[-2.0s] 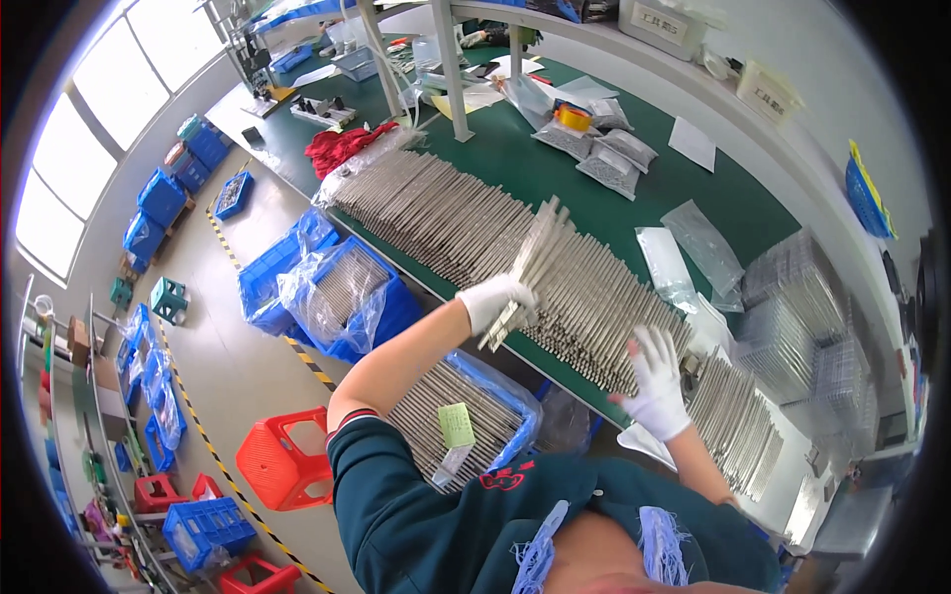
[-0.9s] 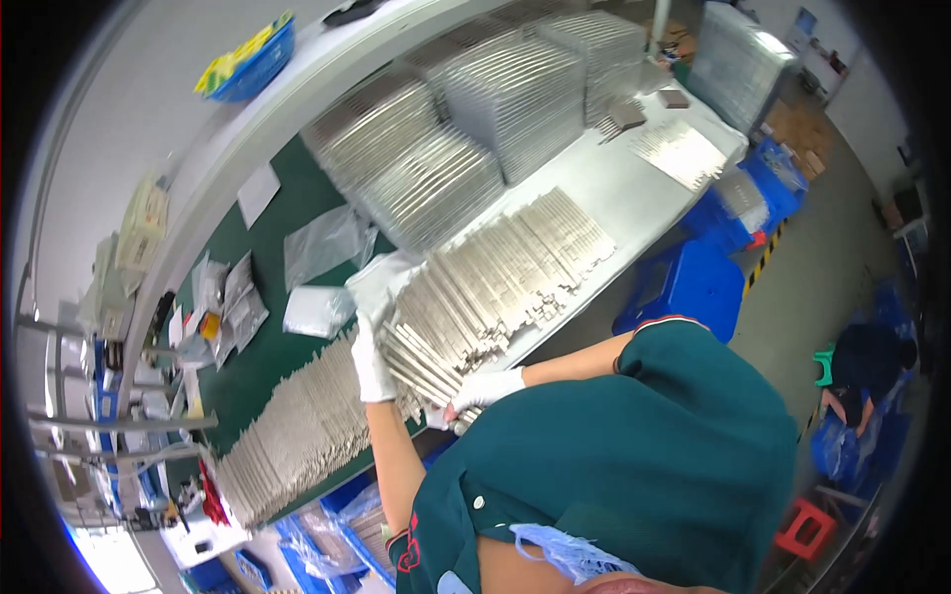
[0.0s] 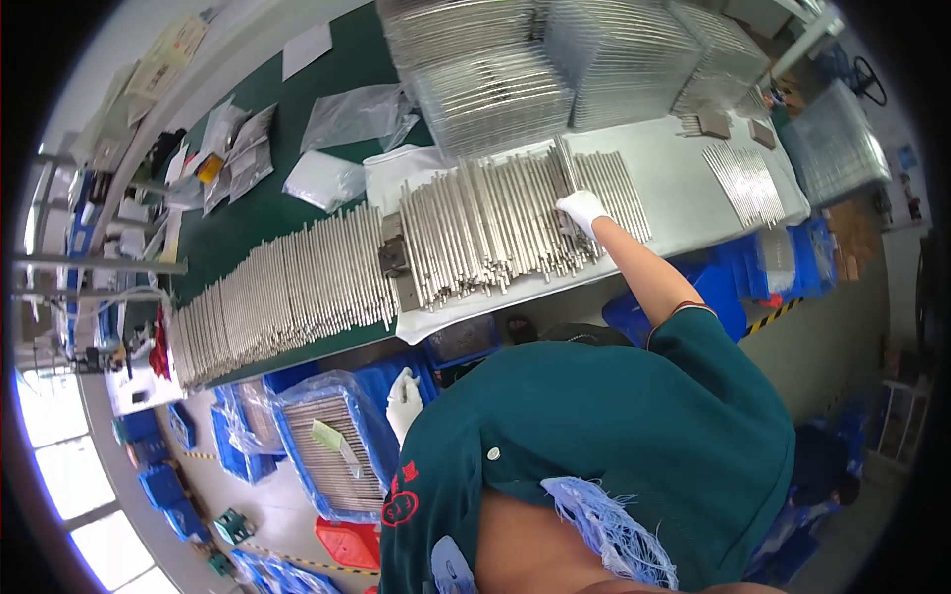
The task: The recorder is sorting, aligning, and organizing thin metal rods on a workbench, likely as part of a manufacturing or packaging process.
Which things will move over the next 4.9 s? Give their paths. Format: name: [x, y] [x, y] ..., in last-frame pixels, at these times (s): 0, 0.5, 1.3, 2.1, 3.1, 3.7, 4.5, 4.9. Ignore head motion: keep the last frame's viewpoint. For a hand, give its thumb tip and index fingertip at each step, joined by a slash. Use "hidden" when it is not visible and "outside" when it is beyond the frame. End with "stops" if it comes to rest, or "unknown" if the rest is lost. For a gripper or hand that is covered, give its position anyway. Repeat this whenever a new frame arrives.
bundle of thin metal rods: hidden hidden hidden hidden [197, 340] [220, 320] [260, 317] [300, 349]
left hand: [405, 375]/[404, 368] [427, 377]/[420, 370] [415, 393]/[409, 385] [241, 346]/[218, 355] [187, 317]/[186, 336] [210, 298]/[211, 315] [251, 313]/[247, 305] [255, 310]/[267, 293]
right hand: [555, 205]/[562, 206] [547, 205]/[573, 172] [561, 208]/[576, 180] [591, 208]/[611, 192] [217, 310]/[230, 311] [209, 295]/[220, 316] [243, 305]/[244, 312] [283, 344]/[282, 346]

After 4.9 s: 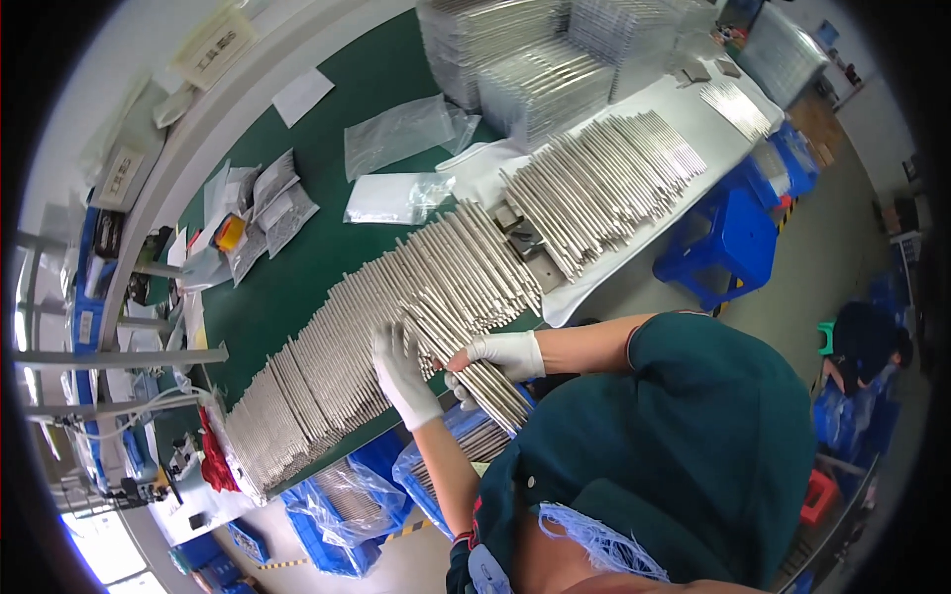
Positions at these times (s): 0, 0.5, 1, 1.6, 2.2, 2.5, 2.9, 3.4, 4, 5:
bundle of thin metal rods: [467, 361] [550, 287] [561, 209] [549, 220] hidden hidden hidden hidden hidden hidden
bundle of thin metal rods: hidden hidden hidden hidden hidden hidden hidden [336, 356] [339, 361] [345, 250]
left hand: [381, 341]/[383, 321] [454, 223]/[468, 228] [535, 235]/[529, 239] [557, 233]/[524, 237] [542, 259]/[553, 234] [554, 274]/[554, 256] [372, 362]/[329, 384] [356, 377]/[329, 383] [355, 371]/[350, 371] [397, 360]/[399, 342]
right hand: [445, 361]/[433, 370] [585, 326]/[561, 330] [558, 185]/[547, 187] [535, 214]/[511, 220] [477, 182]/[481, 181] [487, 175]/[485, 172] [548, 199]/[536, 186] [584, 235]/[568, 222] [382, 342]/[341, 338] [309, 241]/[316, 243]

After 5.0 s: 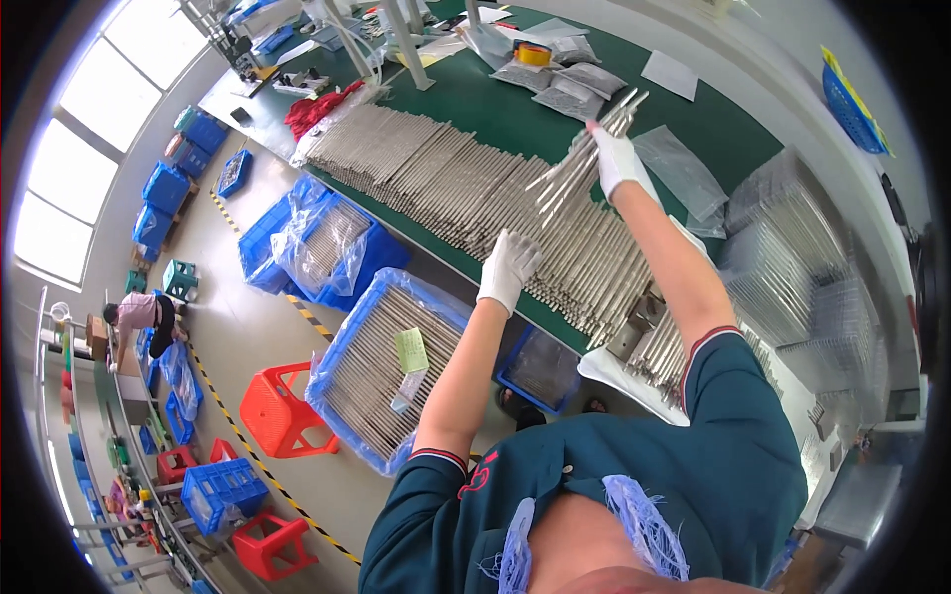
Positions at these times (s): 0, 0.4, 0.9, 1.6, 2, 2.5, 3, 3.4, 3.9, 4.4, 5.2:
bundle of thin metal rods: [585, 157] [617, 366] [678, 389] [682, 341] hidden hidden hidden hidden hidden hidden hidden
bundle of thin metal rods: hidden hidden hidden hidden hidden [485, 208] [518, 212] [586, 249] [625, 274] [668, 375] [713, 358]
left hand: [503, 236]/[516, 234] [622, 268]/[634, 276] [709, 316]/[699, 295] [675, 350]/[683, 316] [636, 320]/[623, 288] [509, 198]/[477, 187] [539, 185]/[511, 192] [604, 230]/[596, 231] [599, 205]/[604, 208] [680, 289]/[683, 303] [714, 402]/[729, 372]
right hand: [582, 123]/[581, 130] [616, 329]/[612, 338] [676, 382]/[665, 383] [701, 319]/[690, 314] [678, 337]/[682, 310] [666, 320]/[678, 293] [580, 218]/[581, 229] [601, 211]/[586, 225] [632, 232]/[627, 236] [668, 391]/[647, 383] [719, 361]/[710, 351]

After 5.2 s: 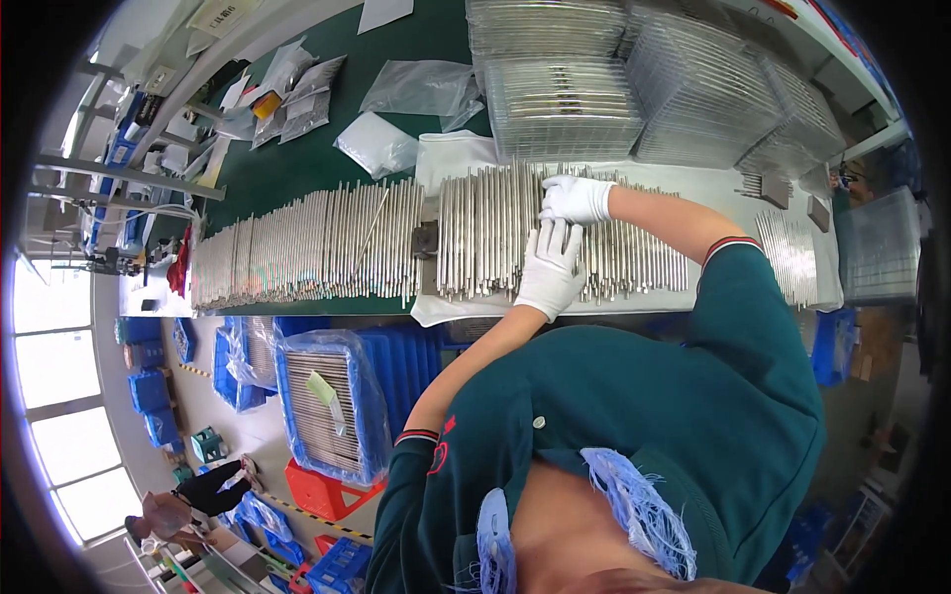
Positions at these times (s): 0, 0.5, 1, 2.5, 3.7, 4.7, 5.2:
bundle of thin metal rods: hidden hidden [372, 249] [350, 217] [537, 266] [615, 211] hidden
left hand: [578, 264]/[569, 226] [492, 227]/[475, 208] [373, 244]/[371, 247] [362, 222]/[365, 232] [531, 174]/[550, 199] [446, 334]/[460, 332] [463, 345]/[477, 346]
right hand: [564, 218]/[547, 216] [575, 212]/[573, 187] [586, 208]/[590, 183] [545, 206]/[549, 173] [524, 297]/[514, 308] [602, 210]/[624, 219] [608, 207]/[633, 222]

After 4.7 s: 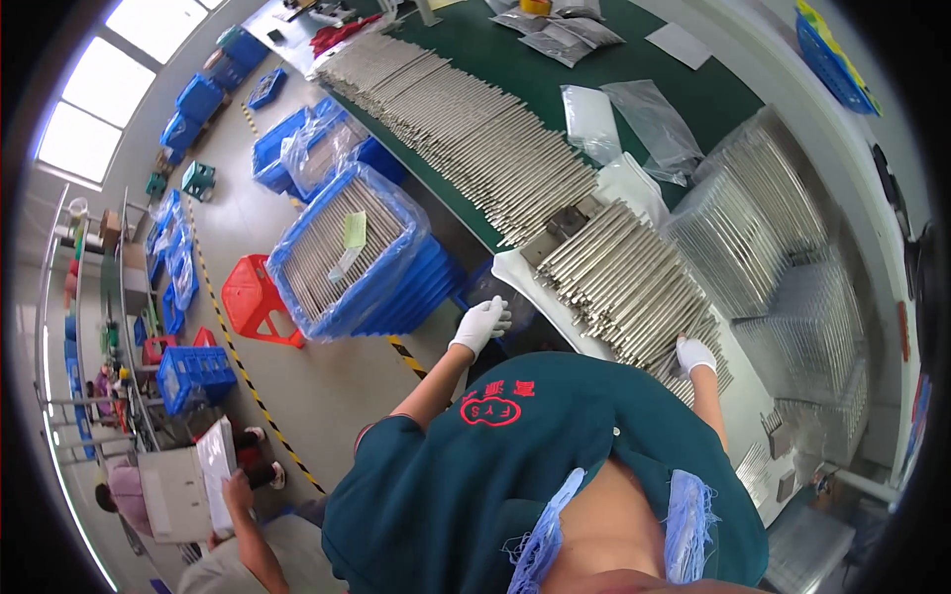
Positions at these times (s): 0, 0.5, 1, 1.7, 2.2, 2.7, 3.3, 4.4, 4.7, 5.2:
bundle of thin metal rods: hidden hidden hidden hidden [459, 124] [498, 139] [559, 194] [547, 386] [560, 389] [685, 382]
left hand: [500, 295]/[507, 304] [500, 316]/[506, 326] [468, 295]/[471, 310] [490, 129]/[452, 117] [499, 134]/[458, 121] [502, 132]/[498, 130] [559, 210]/[557, 211] [630, 320]/[591, 356] [651, 317]/[640, 347] [651, 327]/[649, 320]
right hand: [678, 332]/[681, 353] [685, 335]/[686, 361] [714, 335]/[708, 349] [711, 461]/[704, 469] [707, 447]/[701, 453] [711, 447]/[704, 454] [659, 331]/[681, 289] [519, 402]/[500, 411] [524, 413]/[520, 421] [674, 374]/[660, 381]

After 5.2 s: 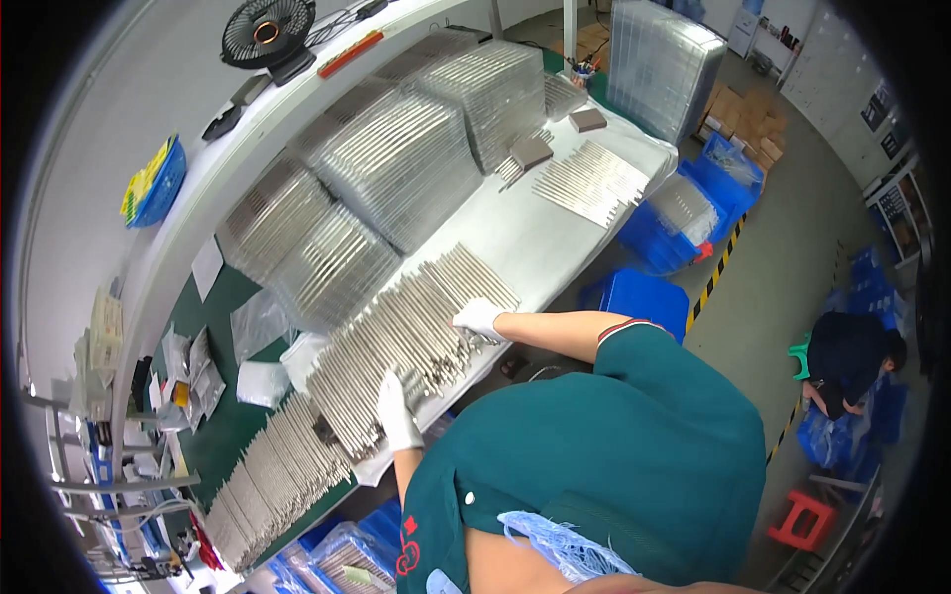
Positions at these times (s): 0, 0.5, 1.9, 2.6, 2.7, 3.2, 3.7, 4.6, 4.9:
bundle of thin metal rods: [458, 307] [447, 306] [542, 225] [527, 247] [523, 249] [544, 239] [542, 236] [525, 240] [548, 225]
left hand: [386, 373]/[393, 364] [427, 404]/[435, 401] [515, 487]/[518, 487] [533, 432]/[530, 431] [541, 420]/[537, 421] [589, 396]/[577, 398] [562, 385]/[563, 385] [606, 381]/[591, 401] [608, 366]/[592, 374]
right hand: [448, 324]/[460, 334] [452, 324]/[461, 313] [546, 244]/[555, 241] [512, 263]/[510, 233] [503, 280]/[480, 261] [559, 249]/[535, 237] [548, 241]/[525, 229] [528, 256]/[500, 252] [579, 203]/[556, 197]

